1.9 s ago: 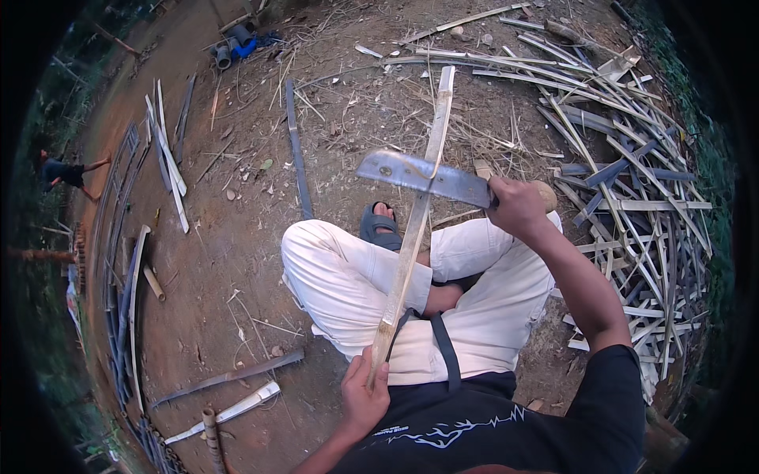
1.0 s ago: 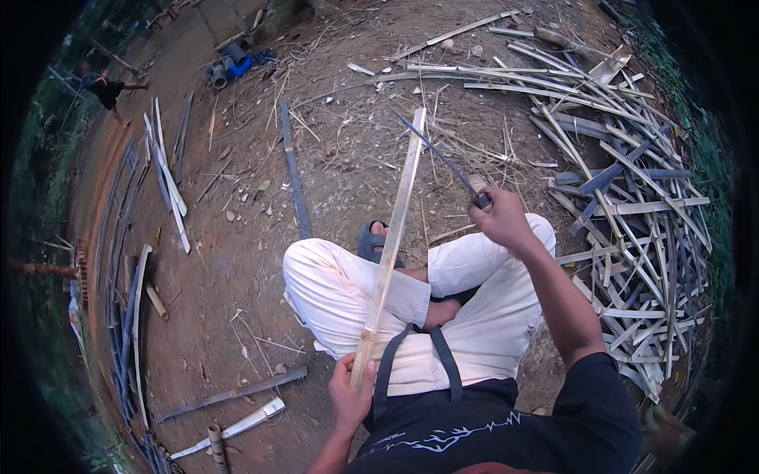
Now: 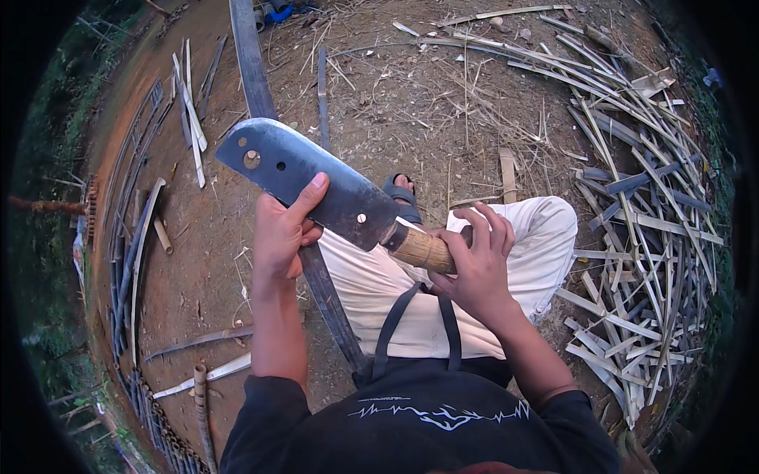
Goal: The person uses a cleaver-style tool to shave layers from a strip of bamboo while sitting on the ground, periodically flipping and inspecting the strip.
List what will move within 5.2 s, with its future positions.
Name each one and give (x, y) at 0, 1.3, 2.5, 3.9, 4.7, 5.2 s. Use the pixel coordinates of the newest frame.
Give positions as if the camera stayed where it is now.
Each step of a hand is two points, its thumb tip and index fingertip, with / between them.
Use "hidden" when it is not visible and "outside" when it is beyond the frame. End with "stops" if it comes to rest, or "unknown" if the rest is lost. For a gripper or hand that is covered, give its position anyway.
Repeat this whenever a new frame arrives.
cleaver with perforated blade and wooden handle: (339, 204) (429, 206) (396, 260) (423, 175) (536, 98) (415, 254)
long bamboo strip, dark outside and pale inside: (294, 219) (404, 154) (402, 204) (260, 102) (270, 149) (418, 231)
left hand: (321, 176)/(317, 183) (350, 243)/(375, 281) (378, 254)/(394, 285) (236, 130)/(315, 112) (194, 187)/(194, 164) (406, 277)/(391, 302)
right hand: (435, 271)/(443, 236) (459, 235)/(448, 198) (435, 281)/(427, 245) (412, 255)/(422, 209) (537, 151)/(558, 112) (452, 277)/(441, 242)

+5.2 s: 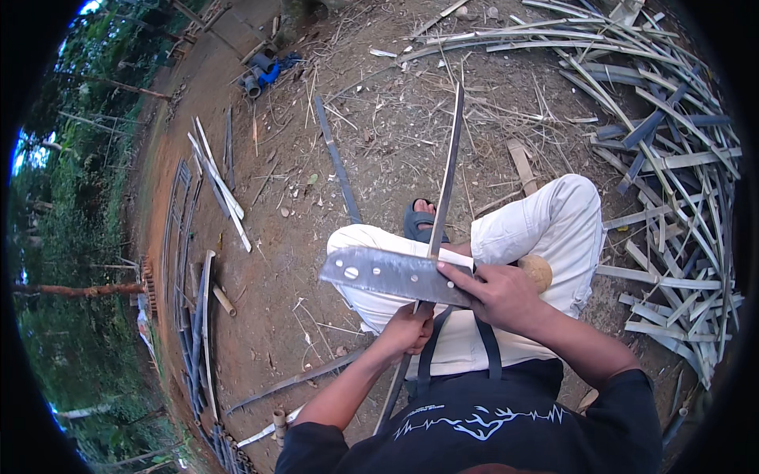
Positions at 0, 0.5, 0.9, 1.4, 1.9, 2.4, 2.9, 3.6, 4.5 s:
cleaver with perforated blade and wooden handle: (427, 280) (449, 259) (457, 242) (448, 281) (503, 145) (463, 237) (455, 292) (450, 294) (454, 262)
long bamboo strip, dark outside and pale inside: (433, 254) (433, 288) (431, 274) (429, 271) (431, 284) (426, 278) (445, 264) (440, 263) (432, 279)
left hand: (432, 299)/(422, 326) (428, 298)/(433, 314) (424, 306)/(425, 321) (423, 309)/(420, 329) (417, 340)/(416, 352) (421, 326)/(419, 336) (441, 319)/(434, 316) (439, 313)/(439, 309) (436, 307)/(434, 298)
right hand: (470, 291)/(447, 263) (484, 277)/(465, 248) (494, 267)/(468, 243) (493, 275)/(469, 247) (531, 183)/(512, 152) (500, 256)/(477, 230) (494, 286)/(466, 271) (504, 284)/(462, 268) (502, 275)/(461, 259)

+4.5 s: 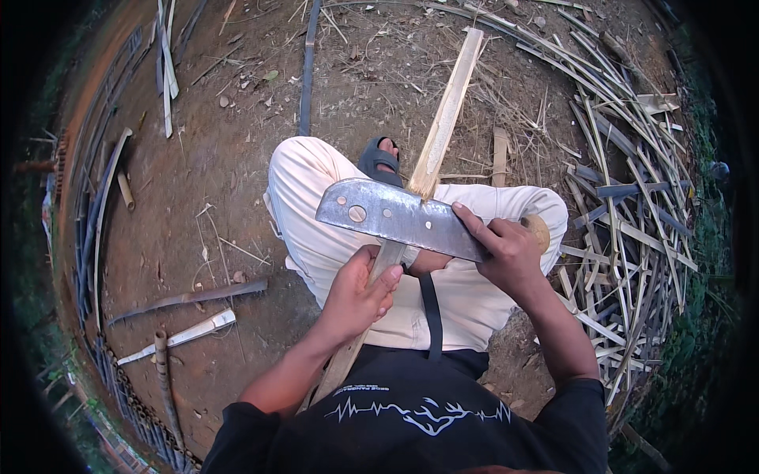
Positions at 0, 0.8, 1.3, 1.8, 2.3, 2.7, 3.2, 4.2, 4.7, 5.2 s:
cleaver with perforated blade and wooden handle: (429, 224) (421, 257) (507, 128) (402, 279) (420, 254) (443, 202) (497, 162) (513, 147) (504, 145) (450, 212)
long bamboo strip, dark outside and pale inside: (401, 235) (398, 219) (397, 244) (383, 227) (394, 216) (386, 240) (408, 265) (403, 272) (399, 265) (399, 259)
left hand: (400, 269)/(394, 256) (389, 276)/(387, 273) (375, 311)/(377, 304) (368, 292)/(369, 287) (390, 292)/(382, 287) (390, 296)/(385, 287) (394, 328)/(381, 329) (370, 335)/(358, 360) (364, 336)/(351, 357) (361, 333)/(350, 356)
right hand: (471, 257)/(444, 226) (480, 242)/(457, 214) (523, 179)/(523, 144) (452, 274)/(430, 249) (466, 262)/(446, 234) (479, 245)/(464, 209) (515, 207)/(510, 168) (531, 191)/(528, 153) (529, 182)/(524, 145) (491, 235)/(476, 197)

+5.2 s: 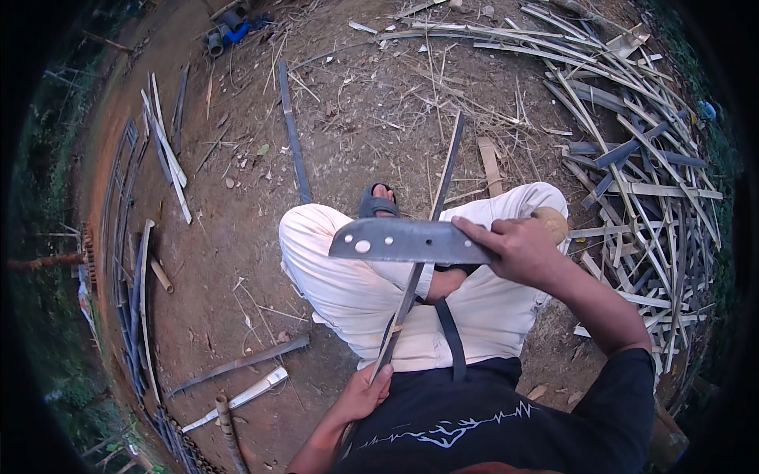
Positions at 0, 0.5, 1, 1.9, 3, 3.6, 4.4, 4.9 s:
cleaver with perforated blade and wooden handle: (439, 243) (455, 211) (455, 203) (473, 181) (410, 264) (422, 285) (463, 163) (462, 138)
long bamboo strip, dark outside and pale inside: (409, 294) (400, 295) (406, 301) (384, 255) (389, 250) (394, 256) (390, 286) (397, 287)
left hand: (389, 367)/(384, 388) (390, 360)/(384, 380) (390, 371)/(385, 388) (363, 304)/(387, 320) (374, 291)/(392, 312) (368, 313)/(382, 337) (363, 350)/(374, 374) (365, 360)/(376, 383)
right hand: (485, 252)/(458, 223) (504, 220)/(471, 193) (503, 207)/(477, 181) (495, 223)/(490, 181) (459, 274)/(437, 248) (473, 264)/(441, 248) (501, 194)/(486, 155) (502, 172)/(482, 135)

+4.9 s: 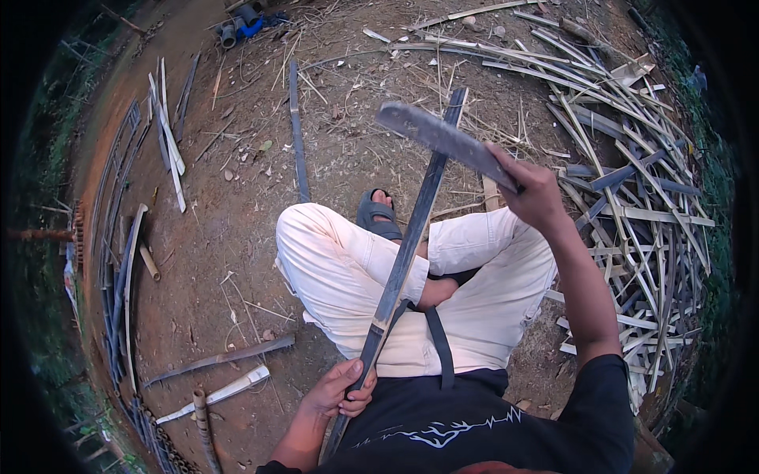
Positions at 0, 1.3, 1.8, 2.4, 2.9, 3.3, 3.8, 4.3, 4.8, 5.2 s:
cleaver with perforated blade and wooden handle: (467, 150) (405, 172) (494, 174) (493, 159) (507, 177) (378, 309) (409, 267) (455, 185) (481, 142) (509, 89)
long bamboo strip, dark outside and pale inside: (393, 290) (65, 115) (298, 268) (400, 232) (378, 267) (384, 266) (399, 242) (390, 260) (397, 261) (408, 248)
right hand: (502, 186)/(486, 149) (374, 248)/(372, 212) (474, 158)/(472, 155) (462, 151)/(472, 150) (469, 203)/(474, 195) (434, 321)/(408, 283) (459, 266)/(446, 233) (480, 216)/(478, 194) (498, 179)/(497, 156) (519, 125)/(520, 109)

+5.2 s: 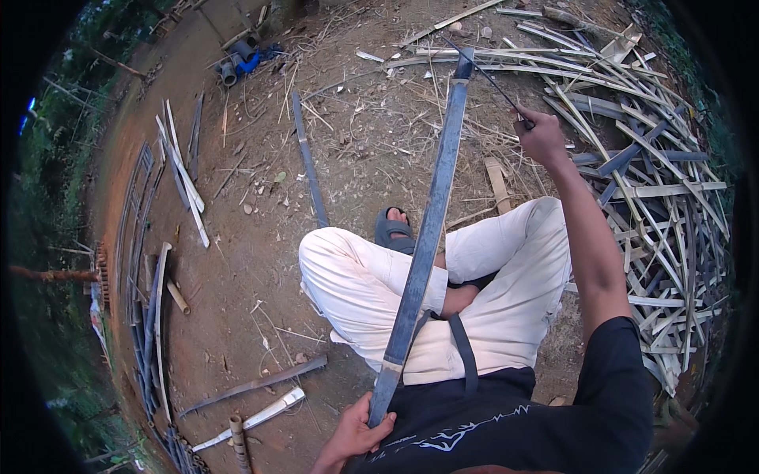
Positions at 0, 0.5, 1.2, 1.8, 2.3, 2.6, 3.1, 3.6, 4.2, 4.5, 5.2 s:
cleaver with perforated blade and wooden handle: (500, 91) (488, 69) (431, 243) (424, 283) (412, 313) (419, 321) (463, 194) (449, 219) (465, 186) (484, 141) (517, 100)
long bamboo strip, dark outside and pale inside: (423, 261) (403, 255) (400, 280) (407, 264) (409, 277) (413, 287) (414, 292) (413, 286) (418, 280) (423, 283) (439, 268)
left hand: (397, 417)/(388, 406) (386, 424)/(376, 414) (402, 331)/(401, 324) (402, 338)/(402, 323) (406, 341)/(406, 327) (409, 345)/(408, 329) (402, 368)/(400, 346) (398, 378)/(396, 356) (386, 402)/(386, 384) (382, 413)/(380, 394) (376, 410)/(375, 392)
right hand: (515, 125)/(514, 109) (505, 94)/(504, 81) (464, 255)/(466, 240) (462, 279)/(459, 246) (455, 311)/(445, 284) (460, 304)/(452, 275) (495, 221)/(494, 208) (489, 236)/(483, 222) (506, 187)/(502, 178) (515, 158)/(509, 149) (540, 127)/(538, 121)

